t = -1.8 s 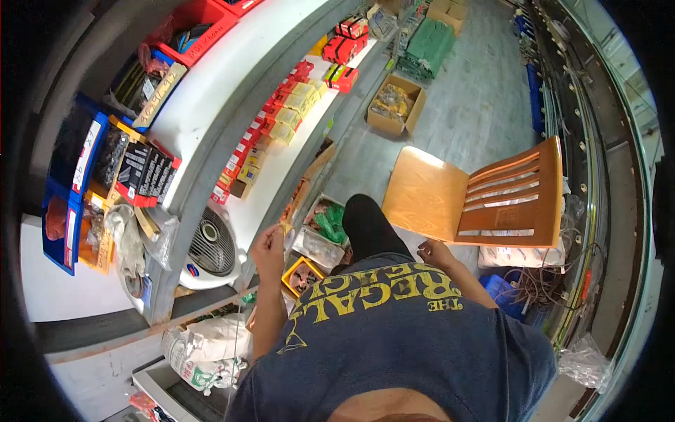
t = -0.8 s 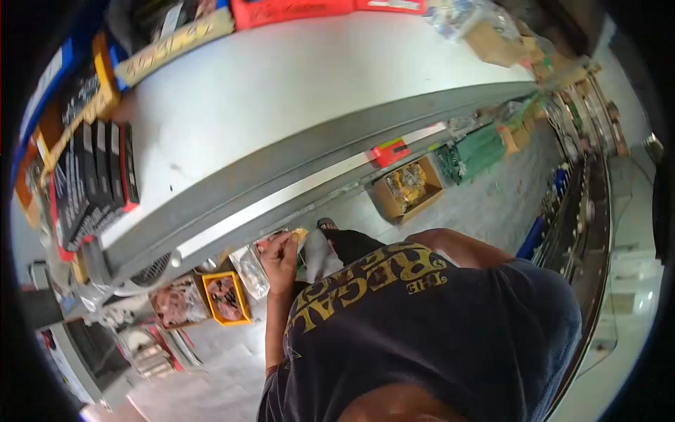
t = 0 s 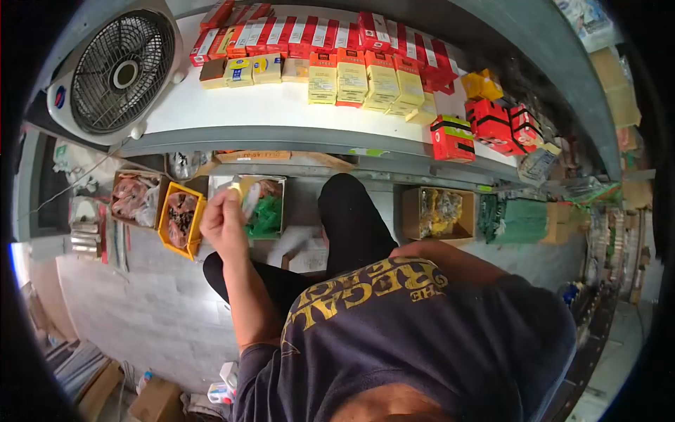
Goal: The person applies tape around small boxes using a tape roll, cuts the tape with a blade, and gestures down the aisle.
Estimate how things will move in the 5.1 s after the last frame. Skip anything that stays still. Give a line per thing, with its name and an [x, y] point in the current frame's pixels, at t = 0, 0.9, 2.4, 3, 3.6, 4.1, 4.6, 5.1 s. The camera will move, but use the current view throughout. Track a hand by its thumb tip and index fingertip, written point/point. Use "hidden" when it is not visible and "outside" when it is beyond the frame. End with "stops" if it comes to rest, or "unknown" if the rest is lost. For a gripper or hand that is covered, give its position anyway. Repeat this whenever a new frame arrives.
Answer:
roll of beige masking tape: [245, 197] [399, 238] [415, 215] [333, 235] [351, 237] [375, 234] [388, 217] [371, 232]
red and green box bundle with black stripes: [452, 139] [456, 142] [426, 227] [395, 223] [378, 227] [401, 217] stops
left hand: [223, 195]/[226, 191] [394, 237]/[389, 228] [405, 199]/[407, 192] [323, 221]/[324, 215] [350, 237]/[348, 234] [380, 242]/[378, 234] [394, 234]/[393, 203] [394, 234]/[383, 213]
right hand: [394, 268]/[388, 267] [462, 166]/[470, 121] [417, 258]/[450, 200] [389, 253]/[416, 197] [375, 237]/[388, 205] [388, 238]/[393, 233] [400, 190]/[400, 190] [386, 177]/[389, 181]

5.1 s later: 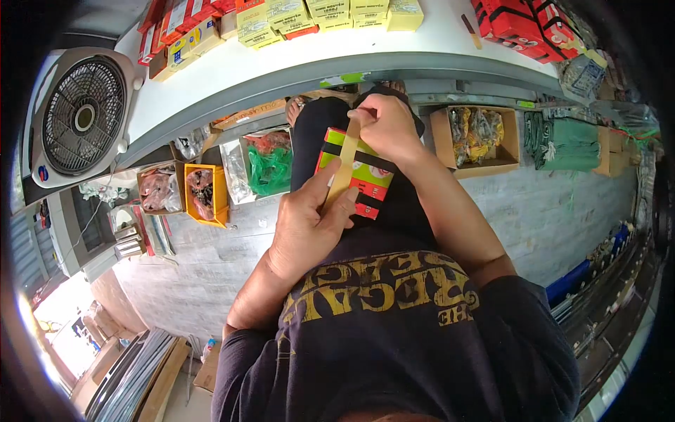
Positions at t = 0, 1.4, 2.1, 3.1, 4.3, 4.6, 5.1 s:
roll of beige masking tape: [335, 190] [327, 225] [320, 234] [320, 195] [324, 171] [318, 173] [354, 183]
red and green box bundle with black stripes: [358, 174] [346, 181] [333, 177] [360, 172] [348, 149] [352, 155] [383, 164]
left hand: [354, 195]/[340, 164] [340, 219]/[331, 198] [329, 229]/[327, 234] [331, 165]/[336, 172] [337, 159]/[337, 155] [331, 163]/[334, 172] [373, 144]/[363, 147]
right hand: [356, 109]/[364, 113] [358, 203]/[355, 142] [353, 201]/[346, 136] [360, 171]/[350, 144] [362, 162]/[356, 98] [362, 171]/[362, 110] [384, 164]/[386, 121]

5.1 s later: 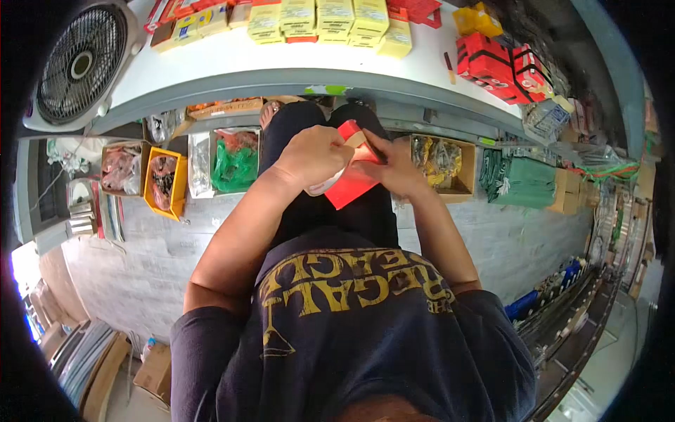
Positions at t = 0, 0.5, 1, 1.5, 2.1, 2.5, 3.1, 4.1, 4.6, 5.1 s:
roll of beige masking tape: [325, 179] [339, 173] [334, 171] [338, 176] [338, 178] [358, 138] [348, 166] [319, 196] [255, 216] [241, 210]
red and green box bundle with black stripes: [353, 167] [371, 165] [364, 162] [369, 170] [367, 171] [364, 167] [364, 167] [339, 168] [319, 180] [321, 152]
small blade with taped handle: [449, 66] [455, 70] [448, 69] [387, 145] [386, 151] [442, 121] [442, 71] [446, 76] stops
left hand: [349, 146]/[338, 149] [365, 148]/[351, 161] [354, 143]/[345, 154] [363, 148]/[351, 155] [359, 147]/[347, 153] [370, 110]/[366, 122] [361, 143]/[357, 150] [317, 168]/[324, 169] [236, 189]/[246, 188] [215, 184]/[224, 180]
right hand: [355, 166]/[362, 130] [458, 81]/[459, 80] [453, 81]/[456, 84] [407, 160]/[407, 156] [405, 163]/[405, 158] [451, 140]/[445, 137] [447, 79]/[449, 74] [346, 197]/[371, 154] [332, 206]/[346, 175] [327, 193]/[316, 189]

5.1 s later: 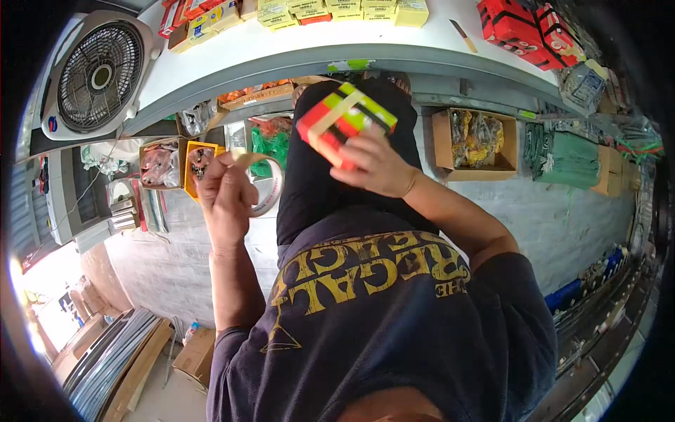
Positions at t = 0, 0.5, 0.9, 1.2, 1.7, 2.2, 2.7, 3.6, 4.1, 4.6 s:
roll of beige masking tape: [258, 185] [340, 167] [366, 178] [377, 175] [381, 165] [375, 156] [351, 153] [365, 139] [359, 152] [325, 185]
red and green box bundle with black stripes: [345, 124] [347, 134] [347, 134] [347, 134] [347, 134] [347, 134] [347, 134] [362, 138] [354, 135] [351, 130]
left hand: [231, 161]/[240, 157] [352, 173]/[349, 154] [375, 183]/[378, 160] [377, 187]/[381, 153] [379, 185]/[381, 154] [376, 171]/[370, 143] [379, 152]/[371, 129] [375, 146]/[371, 130] [370, 156]/[368, 139] [342, 187]/[335, 167]
right hand: [353, 167]/[339, 162] [372, 183]/[376, 156] [381, 175]/[388, 161] [389, 177]/[401, 168] [399, 161]/[410, 155] [411, 137]/[416, 138] [387, 119]/[390, 126] [388, 166]/[391, 124] [348, 178]/[385, 123] [354, 172]/[387, 110]

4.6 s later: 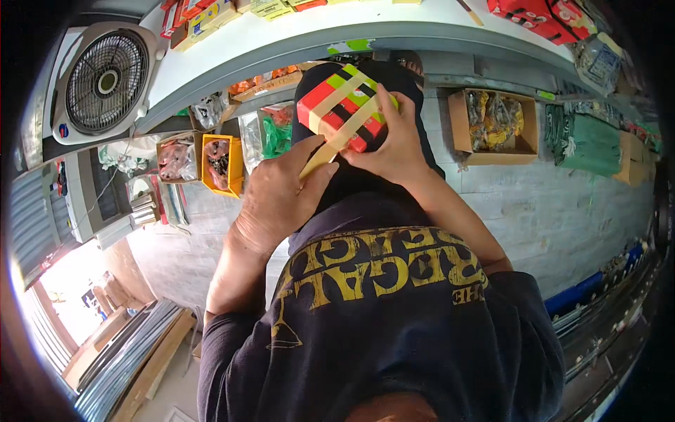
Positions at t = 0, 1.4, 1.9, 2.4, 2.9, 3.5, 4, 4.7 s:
roll of beige masking tape: [314, 166] [337, 122] [356, 128] [368, 120] [367, 116] [364, 119] [367, 117] [370, 121]
red and green box bundle with black stripes: [346, 109] [361, 97] [380, 104] [381, 101] [389, 101] [380, 95] [387, 93] [389, 95]
small blade with taped handle: [469, 12] [469, 12] [469, 12] [469, 12] [469, 12] [469, 12] [463, 6] [411, 89]
left hand: [332, 167]/[325, 147] [359, 120]/[349, 105] [386, 99]/[372, 103] [392, 85]/[380, 115] [395, 88]/[383, 102] [392, 91]/[386, 100] [390, 86]/[384, 105] [395, 90]/[390, 111]
right hand: [353, 152]/[383, 85] [405, 89]/[371, 112] [404, 94]/[403, 108] [403, 82]/[396, 83] [404, 78]/[399, 83] [411, 63]/[410, 64] [470, 11]/[477, 13] [429, 102]/[424, 88]

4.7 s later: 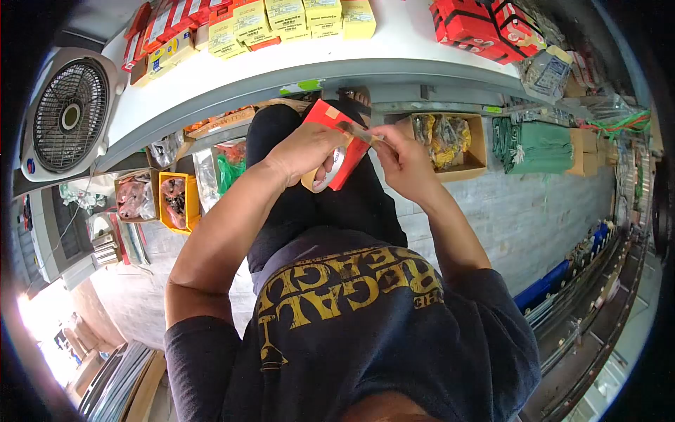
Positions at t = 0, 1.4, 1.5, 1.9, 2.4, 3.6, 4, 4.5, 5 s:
roll of beige masking tape: [323, 169] [261, 191] [256, 191] [254, 192] [232, 216] [244, 206] [241, 209] [251, 185] [245, 165]
red and green box bundle with black stripes: [340, 142] [323, 141] [323, 141] [314, 147] [305, 143] [333, 149] [327, 148] [307, 202] [287, 188]
small blade with taped handle: [360, 133] [406, 43] stops
left hand: [344, 137]/[340, 158] [250, 155]/[264, 161] [245, 157]/[259, 160] [241, 157]/[254, 163] [214, 189]/[228, 189] [226, 177]/[242, 176] [223, 181]/[239, 180] [229, 156]/[248, 153] [226, 145]/[230, 155]
right hand: [377, 146]/[372, 133] [417, 50]/[415, 46] [386, 89]/[383, 79] [327, 178]/[339, 135] [315, 177]/[320, 110] [375, 151]/[340, 127] [367, 130]/[322, 129] [314, 167]/[297, 189] [300, 200]/[309, 200]

